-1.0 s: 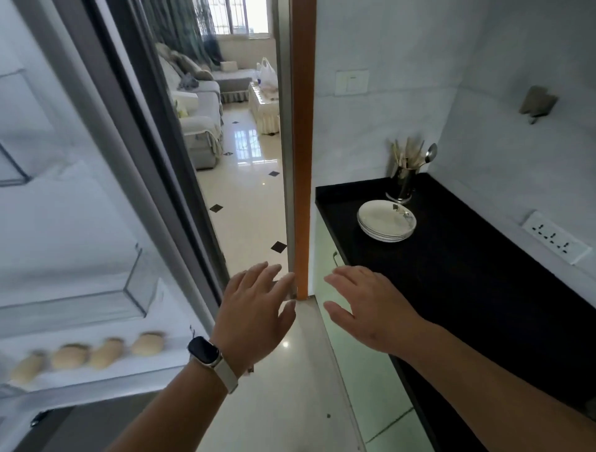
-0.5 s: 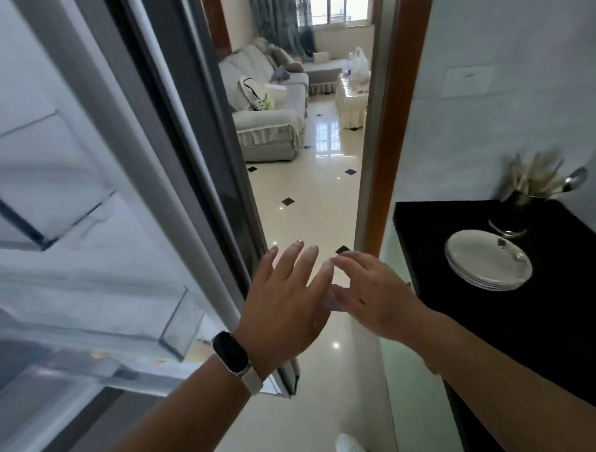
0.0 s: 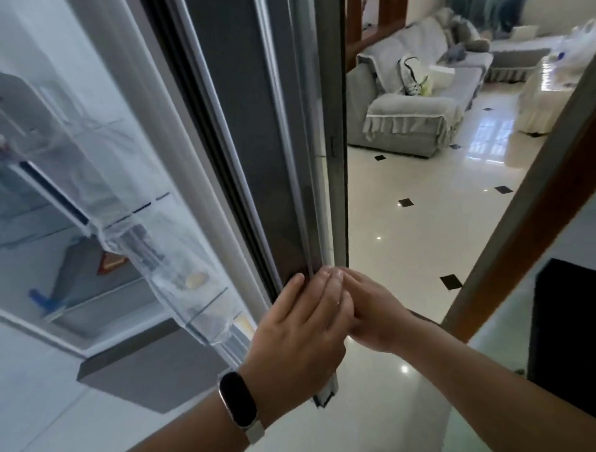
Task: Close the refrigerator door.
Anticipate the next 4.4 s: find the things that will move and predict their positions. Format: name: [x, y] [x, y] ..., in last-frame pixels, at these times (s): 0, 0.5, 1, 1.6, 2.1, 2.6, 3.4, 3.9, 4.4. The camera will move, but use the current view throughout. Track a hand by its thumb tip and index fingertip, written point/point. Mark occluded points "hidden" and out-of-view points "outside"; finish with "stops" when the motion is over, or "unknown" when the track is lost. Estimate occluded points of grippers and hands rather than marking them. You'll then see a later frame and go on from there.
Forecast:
gray refrigerator door: [210, 182] [181, 225] outside outside outside outside outside outside outside
left hand: [330, 329]/[332, 296] [270, 350]/[278, 316] [139, 448]/[120, 423] outside outside outside outside outside outside
right hand: [326, 309]/[310, 276] [282, 341]/[268, 310] outside/[145, 406] outside outside outside outside outside outside

